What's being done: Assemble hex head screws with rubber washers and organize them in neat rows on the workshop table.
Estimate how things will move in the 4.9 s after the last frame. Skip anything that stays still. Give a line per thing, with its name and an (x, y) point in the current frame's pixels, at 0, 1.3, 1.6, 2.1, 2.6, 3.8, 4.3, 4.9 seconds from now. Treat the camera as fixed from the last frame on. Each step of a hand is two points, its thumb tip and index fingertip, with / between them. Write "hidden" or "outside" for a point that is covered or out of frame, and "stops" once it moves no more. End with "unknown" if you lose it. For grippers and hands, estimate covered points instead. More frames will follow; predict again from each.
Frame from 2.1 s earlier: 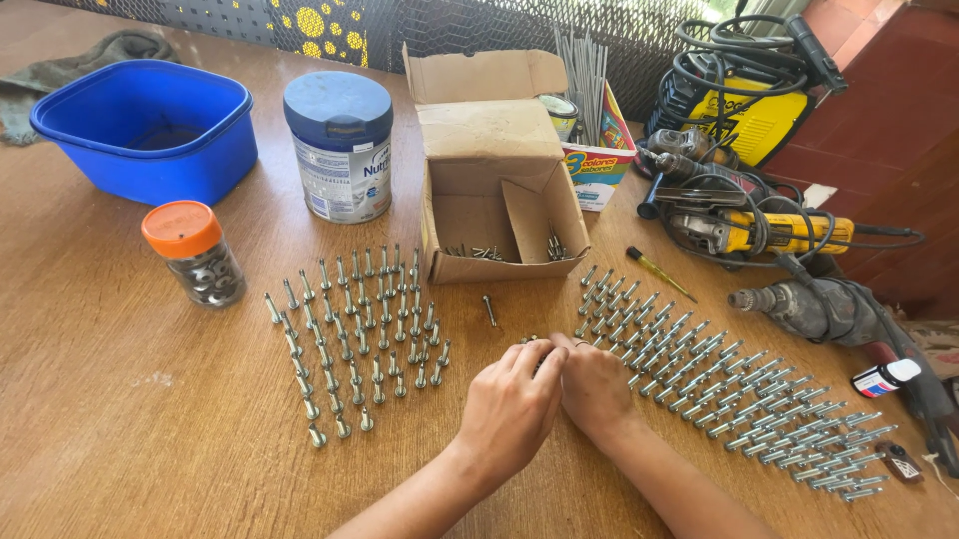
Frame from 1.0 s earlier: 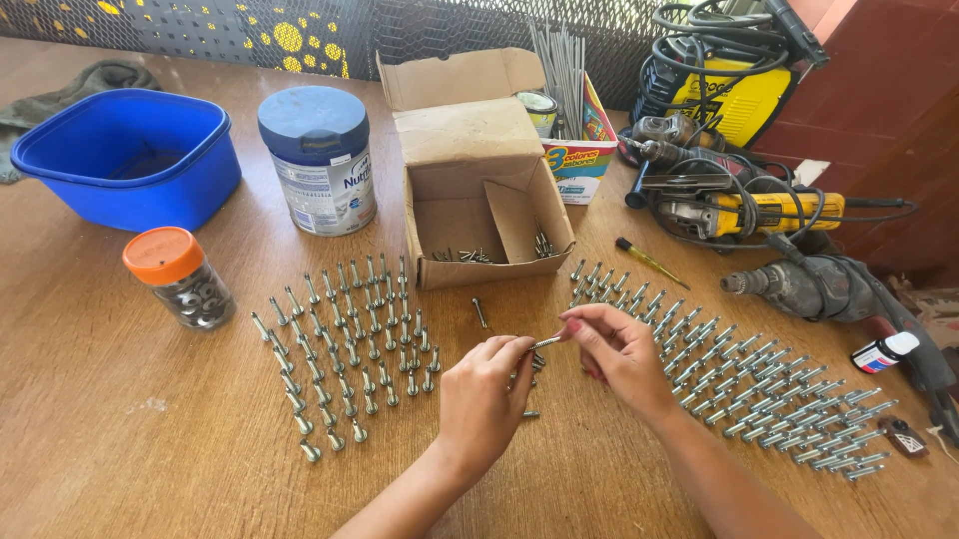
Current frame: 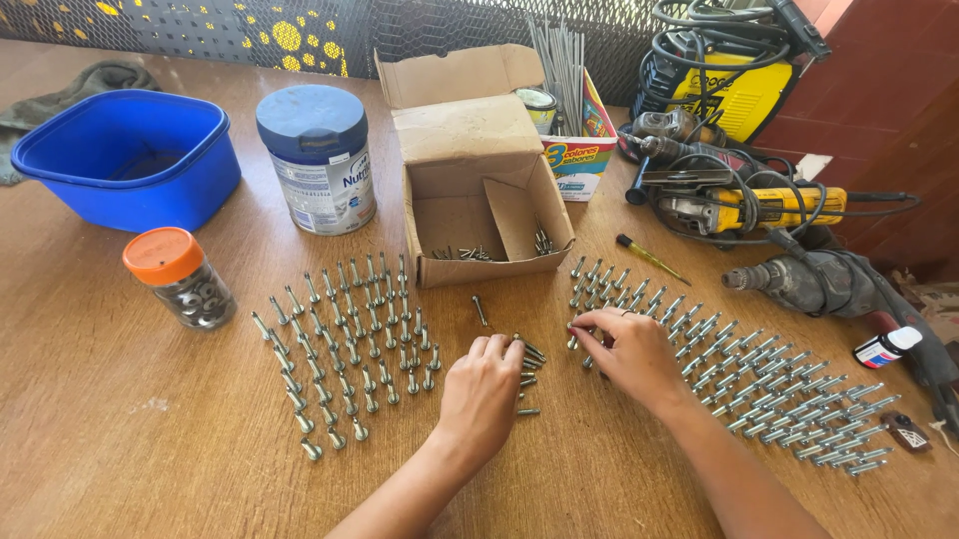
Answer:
left hand: (495, 380)/(511, 349) (501, 389)/(499, 393) (500, 397)/(499, 394) (498, 397)/(502, 394) (495, 400)/(496, 406) (539, 423)/(537, 402) (526, 411)/(526, 414) (540, 389)/(550, 361)
right hand: (573, 334)/(572, 329) (593, 319)/(588, 309) (583, 327)/(580, 316) (573, 339)/(569, 330) (569, 345)/(564, 333) (576, 351)/(573, 345) (579, 360)/(577, 349) (578, 346)/(576, 338)

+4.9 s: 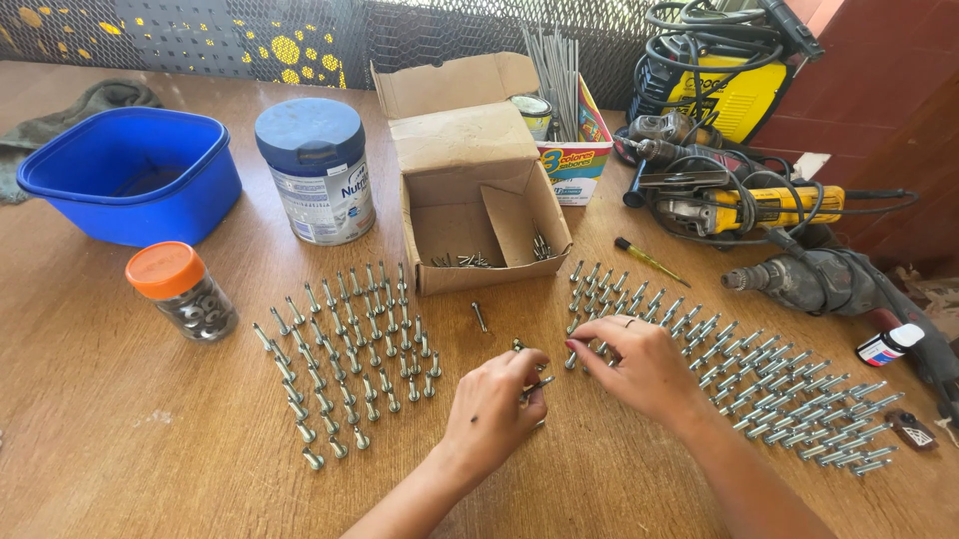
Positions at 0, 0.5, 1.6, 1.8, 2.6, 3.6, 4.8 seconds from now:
silver hex head screw: (538, 383) (543, 357) (552, 282) stops
silver hex head screw: hidden hidden hidden hidden (537, 363) (548, 301) (546, 306)
left hand: (536, 393)/(545, 365) (533, 363)/(540, 354) (489, 395)/(497, 384) (491, 396)/(491, 392) (526, 372)/(524, 370) (487, 392)/(508, 374) (492, 384)/(506, 385)
right hand: (572, 349)/(570, 342) (548, 368)/(544, 358) (556, 276)/(557, 274) (557, 276)/(556, 275) (547, 323)/(542, 314) (558, 296)/(555, 291) (552, 295)/(549, 292)

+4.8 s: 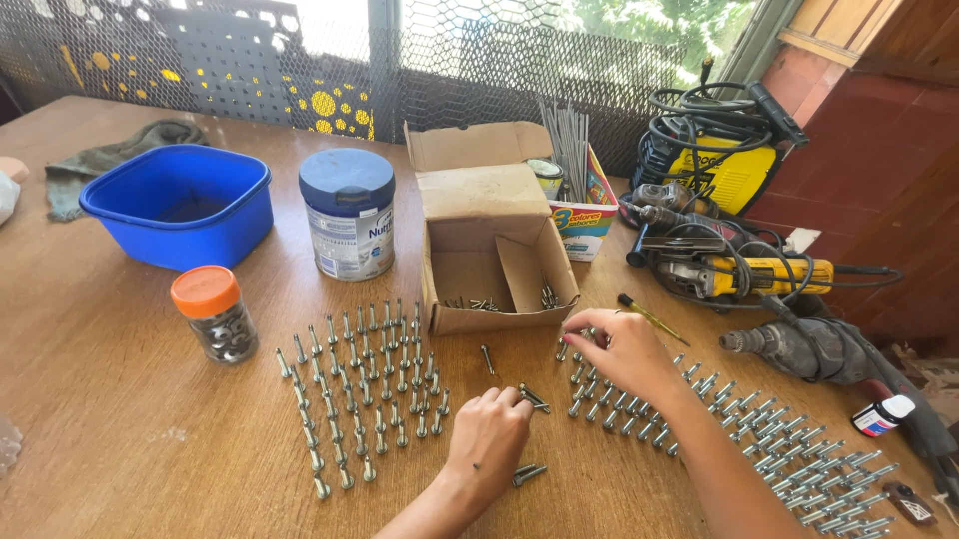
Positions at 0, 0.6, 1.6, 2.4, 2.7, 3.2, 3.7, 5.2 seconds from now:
silver hex head screw: (530, 475) (530, 475) (530, 475) (530, 475) (536, 470) (536, 471) (567, 396) (569, 383)
left hand: (504, 422)/(518, 424) (546, 395)/(544, 393) (538, 424)/(530, 406) (552, 404)/(555, 394) (537, 375)/(539, 374) (534, 374)/(538, 378) (567, 402)/(552, 386) (506, 437)/(521, 434)
right hand: (567, 338)/(565, 335) (564, 381)/(557, 380) (575, 362)/(576, 360) (558, 380)/(559, 377) (557, 460)/(556, 456) (563, 463)/(558, 465) (592, 405)/(590, 405) (575, 374)/(576, 373)

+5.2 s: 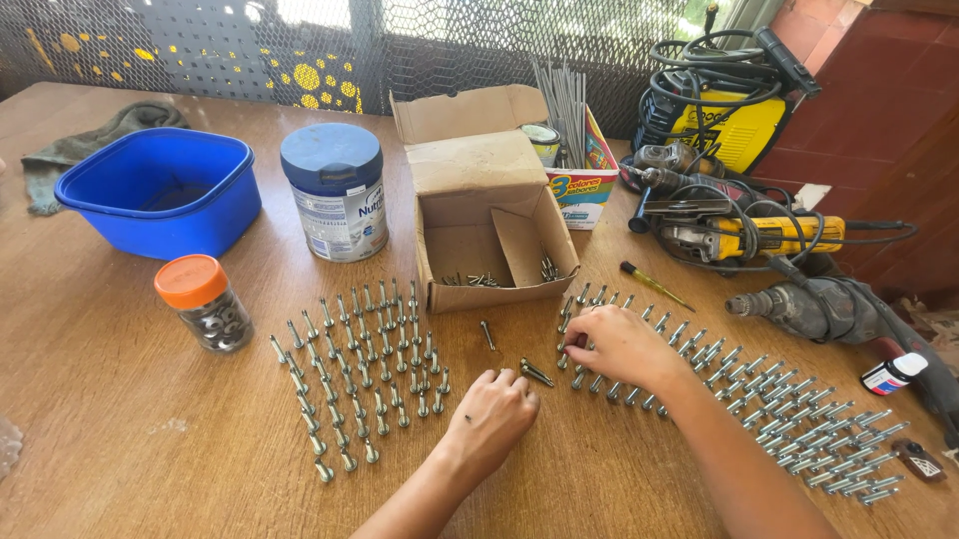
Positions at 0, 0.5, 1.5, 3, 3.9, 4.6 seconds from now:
silver hex head screw: (487, 334) (487, 334) (487, 334) (487, 334) hidden (517, 353)
left hand: (502, 416)/(517, 412) (513, 416)/(534, 399) (523, 367)/(507, 340) (439, 302)/(399, 246) (462, 325)/(451, 313) (498, 330)/(499, 312)
right hand: (570, 350)/(571, 349) (537, 370)/(524, 365) (550, 353)/(520, 341) (415, 414)/(435, 421) (485, 353)/(492, 359) (537, 363)/(527, 347)

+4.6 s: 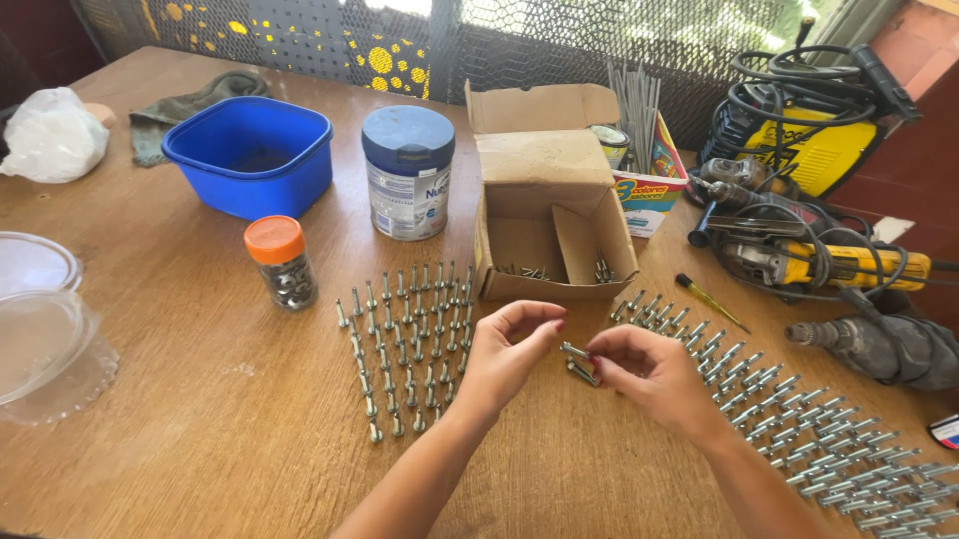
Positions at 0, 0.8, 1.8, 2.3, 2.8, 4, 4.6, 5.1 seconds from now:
silver hex head screw: (575, 352) (614, 356) (609, 373) (612, 371) hidden hidden hidden hidden
silver hex head screw: (581, 374) hidden hidden (579, 391) (591, 373) (601, 334) stops
left hand: (562, 326)/(564, 308) (608, 370)/(602, 362) (556, 403)/(581, 373) (545, 394)/(558, 401) (584, 386)/(595, 373) (579, 397)/(586, 365) (542, 402)/(559, 397) (540, 393)/(552, 398)
right hand: (596, 365)/(587, 347) (626, 360)/(622, 348) (618, 372)/(612, 362) (623, 364)/(616, 351) (620, 366)/(600, 357) (605, 333)/(601, 325) (602, 335)/(598, 330) (603, 325)/(609, 322)

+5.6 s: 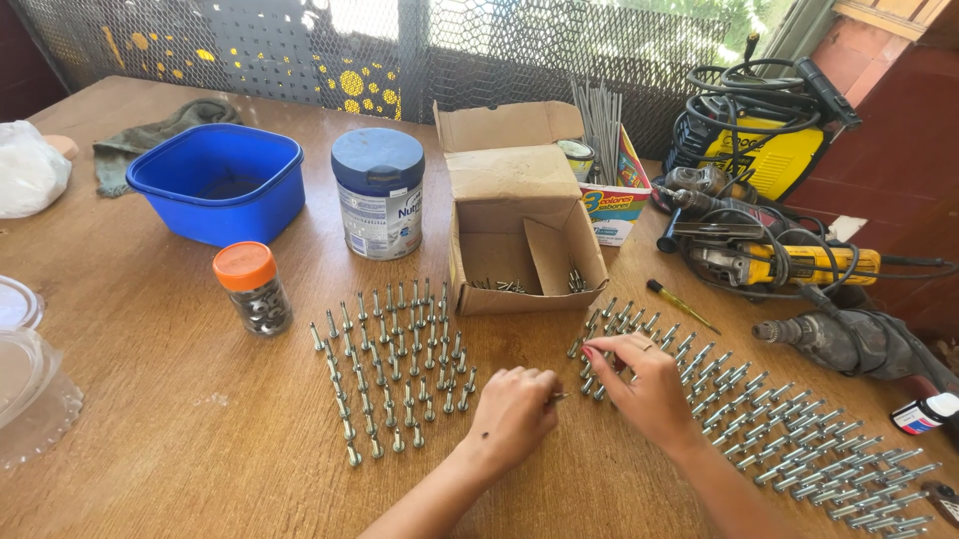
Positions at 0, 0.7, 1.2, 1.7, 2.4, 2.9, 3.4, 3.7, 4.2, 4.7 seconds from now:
open cardboard box: (523, 232) (523, 232) (523, 232) (523, 232) (523, 232) (523, 232) (519, 235) (522, 225) (527, 215) (531, 211)
silver hex head screw: (557, 395) (577, 368) (569, 382) (568, 391) stops
left hand: (548, 404)/(554, 398) (555, 372)/(557, 358) (594, 439)/(575, 450) (585, 440)/(573, 454) (581, 463)/(584, 458) (579, 465)/(587, 462) (594, 460)/(588, 468) (592, 468)/(578, 477) stops
right hand: (590, 357)/(585, 346) (587, 371)/(582, 357) (573, 381)/(570, 369) (578, 372)/(578, 354) (579, 447)/(577, 427) (595, 219)/(600, 219) (562, 191)/(566, 197) (575, 183)/(582, 178) (588, 171)/(593, 170) (599, 170)/(603, 170)

